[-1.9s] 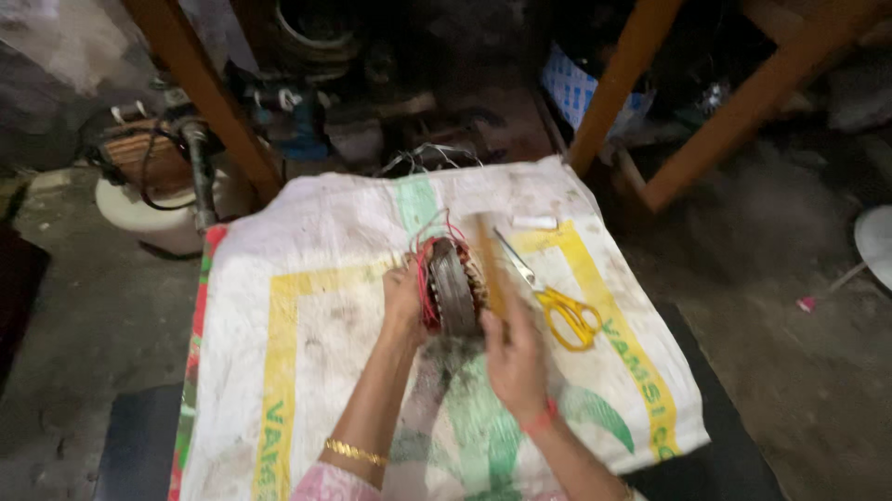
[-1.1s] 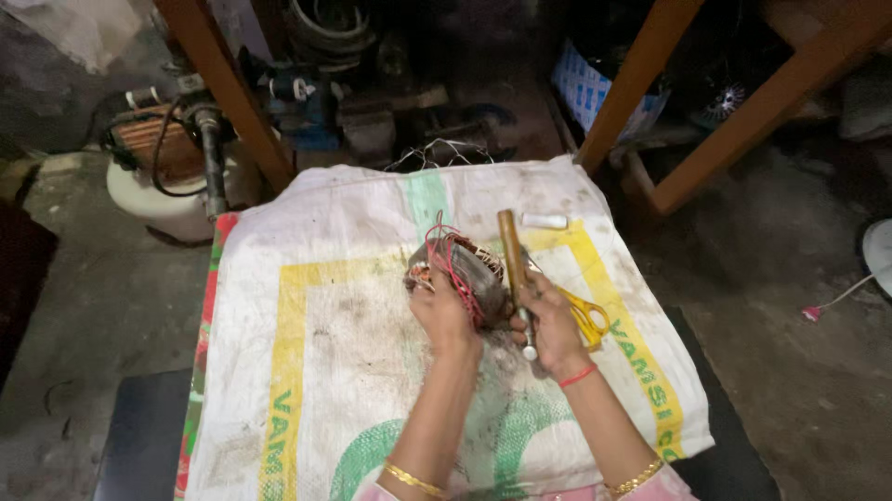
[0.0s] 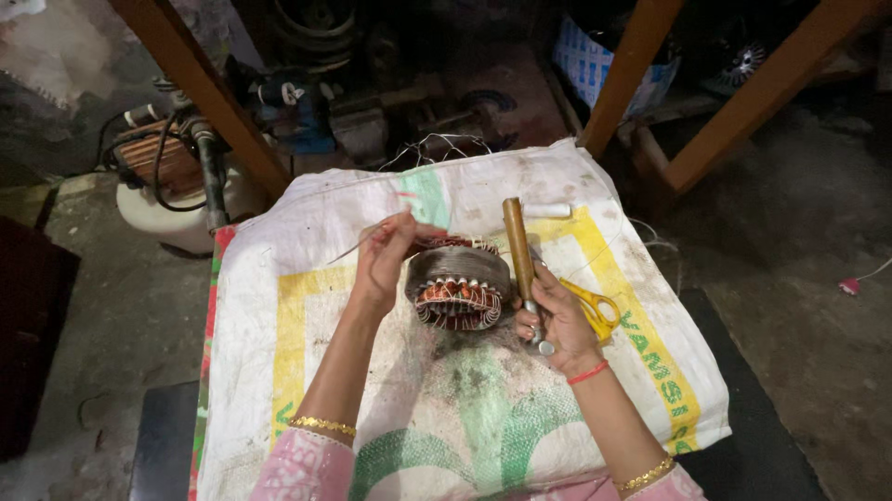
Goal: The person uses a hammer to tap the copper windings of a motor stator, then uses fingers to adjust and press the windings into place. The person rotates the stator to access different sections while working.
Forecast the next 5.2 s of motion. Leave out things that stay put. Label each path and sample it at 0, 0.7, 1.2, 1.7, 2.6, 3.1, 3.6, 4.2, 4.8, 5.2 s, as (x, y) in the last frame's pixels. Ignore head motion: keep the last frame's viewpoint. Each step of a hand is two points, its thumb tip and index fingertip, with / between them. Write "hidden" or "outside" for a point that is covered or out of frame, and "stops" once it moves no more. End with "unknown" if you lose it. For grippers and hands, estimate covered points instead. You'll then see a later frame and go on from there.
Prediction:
hammer with wooden handle: (525, 274) (535, 268) (538, 260) (508, 277) (497, 276) (493, 277) (502, 260) (510, 259) (500, 285) (494, 297)
left hand: (417, 216)/(428, 228) (392, 260)/(403, 243) (402, 264)/(392, 251) (401, 260)/(405, 248) (401, 262)/(424, 264) (405, 267)/(431, 270) (402, 267)/(431, 269) (401, 262)/(430, 265) (400, 255)/(431, 260) (401, 259)/(419, 251)
right hand: (536, 285)/(525, 262) (543, 278)/(534, 251) (535, 294)/(556, 241) (507, 306)/(520, 259) (503, 313)/(514, 259) (498, 311)/(513, 255) (504, 293)/(516, 236) (506, 297)/(525, 242) (498, 315)/(518, 272) (486, 324)/(507, 278)

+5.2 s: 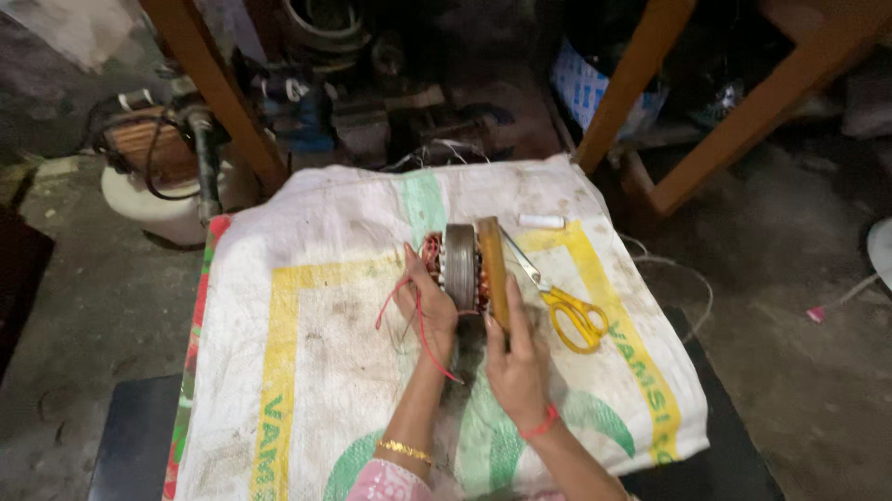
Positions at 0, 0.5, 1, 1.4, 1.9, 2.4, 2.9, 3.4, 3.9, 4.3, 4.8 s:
motor stator with copper windings: (459, 270) (459, 263) (462, 293) (467, 299) (464, 305) (469, 308) (467, 309) (469, 316) (467, 317) (473, 320) (465, 317)
hammer with wooden handle: (499, 292) (502, 291) (528, 293) (522, 291) (514, 306) (524, 291) (534, 286) (534, 294) (528, 287) (520, 298) (550, 300)
left hand: (410, 252)/(425, 247) (411, 246)/(429, 247) (412, 311)/(406, 294) (425, 346)/(424, 339) (454, 264)/(410, 247) (441, 275)/(423, 267) (439, 282)/(421, 268) (441, 289)/(421, 270) (443, 299)/(422, 276) (449, 304)/(426, 280) (471, 273)/(432, 257)
right hand: (490, 318)/(513, 275) (494, 314)/(518, 276) (525, 305)/(532, 269) (492, 319)/(507, 283) (493, 336)/(504, 298) (529, 322)/(537, 273) (537, 320)/(548, 273) (535, 322)/(545, 271) (530, 313)/(536, 266) (529, 318)/(526, 268) (549, 322)/(556, 274)

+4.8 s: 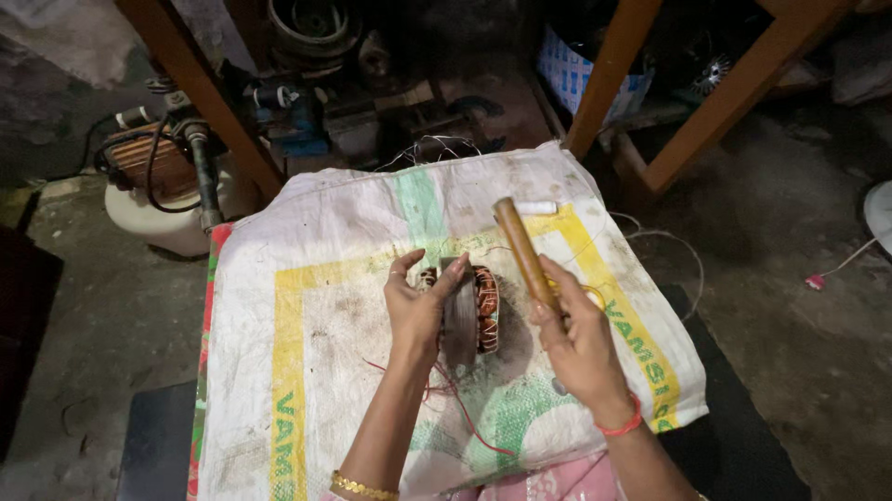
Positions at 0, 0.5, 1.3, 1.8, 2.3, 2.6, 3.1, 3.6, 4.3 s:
motor stator with copper windings: (459, 309) (437, 297) (441, 300) (444, 288) (441, 286) (440, 283) (441, 308) (447, 298) (447, 295)
hammer with wooden handle: (539, 287) (500, 284) (495, 289) (495, 298) (486, 306) (488, 300) (516, 292) (523, 298) (506, 287)
left hand: (461, 265)/(423, 252) (422, 275)/(401, 252) (427, 275)/(411, 257) (428, 252)/(414, 241) (425, 240)/(413, 235) (425, 241)/(414, 237) (427, 290)/(393, 264) (444, 281)/(411, 236) (443, 297)/(409, 244)
right hand: (538, 308)/(544, 261) (502, 316)/(508, 264) (497, 311)/(501, 261) (495, 325)/(507, 278) (484, 329)/(497, 287) (487, 323)/(501, 285) (510, 314)/(527, 268) (522, 312)/(530, 271) (506, 312)/(519, 264)

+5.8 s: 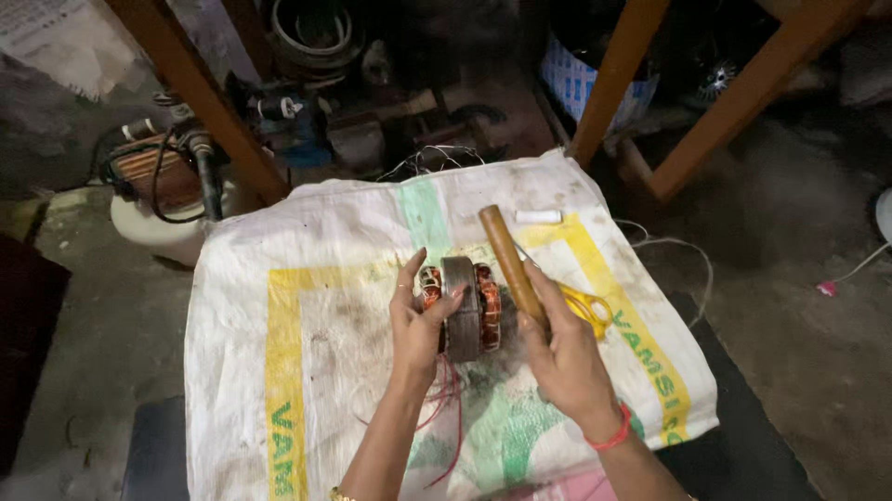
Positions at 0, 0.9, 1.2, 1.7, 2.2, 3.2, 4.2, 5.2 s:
motor stator with copper windings: (461, 308) (452, 296) (450, 293) (452, 291) (454, 299) (429, 293) (397, 290) (399, 295)
hammer with wooden handle: (523, 291) (495, 299) (491, 297) (505, 294) (506, 293) (519, 292) (500, 270) (452, 262)
left hand: (455, 286)/(422, 241) (452, 284)/(419, 244) (451, 281)/(420, 244) (451, 286)/(423, 247) (450, 287)/(424, 250) (392, 267)/(391, 242) (365, 238)/(379, 239) (365, 242)/(381, 245)
right hand: (522, 310)/(528, 256) (495, 336)/(512, 279) (489, 332)/(507, 280) (495, 327)/(518, 273) (500, 326)/(513, 274) (515, 300)/(521, 260) (499, 287)/(499, 250) (452, 266)/(438, 241)

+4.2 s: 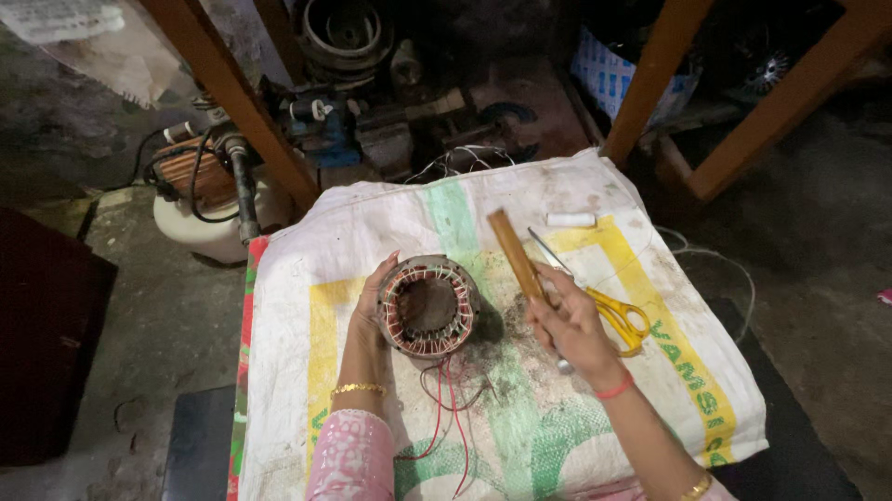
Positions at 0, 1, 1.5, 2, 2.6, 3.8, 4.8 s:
motor stator with copper windings: (428, 306) (430, 311) (434, 289) (436, 295) (438, 303) (449, 287) (436, 279)
hammer with wooden handle: (534, 289) (486, 281) (525, 281) stops
left hand: (396, 254)/(410, 255) (396, 257)/(411, 260) (399, 239)/(423, 255) (399, 242)/(428, 257) (382, 244)/(429, 251) (402, 302)/(407, 262) (450, 319)/(383, 264)
right hand: (533, 306)/(533, 267) (485, 285)/(470, 259) (528, 291)/(529, 253) (489, 287)/(484, 259) (471, 315)/(473, 278) (505, 272)/(501, 289) (498, 291)/(492, 254)

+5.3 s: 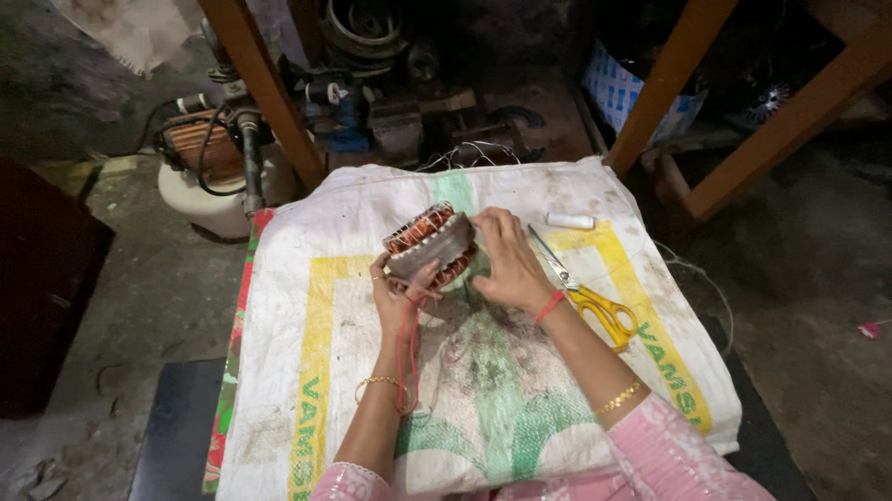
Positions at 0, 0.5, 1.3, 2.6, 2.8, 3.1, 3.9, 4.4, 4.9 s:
motor stator with copper windings: (431, 249) (423, 250) (467, 287) (468, 274) stops
left hand: (431, 273)/(394, 253) (387, 263)/(399, 264) (401, 266)/(417, 318) (501, 309)/(415, 249) (494, 303)/(436, 253) (489, 297)/(437, 257) stops
right hand: (481, 269)/(475, 215) (451, 241)/(438, 195) (480, 266)/(505, 271) (526, 278)/(542, 251) (527, 278)/(538, 254) (527, 287)/(524, 253) (520, 291)/(521, 251) (520, 288)/(521, 251) (523, 289)/(528, 252)

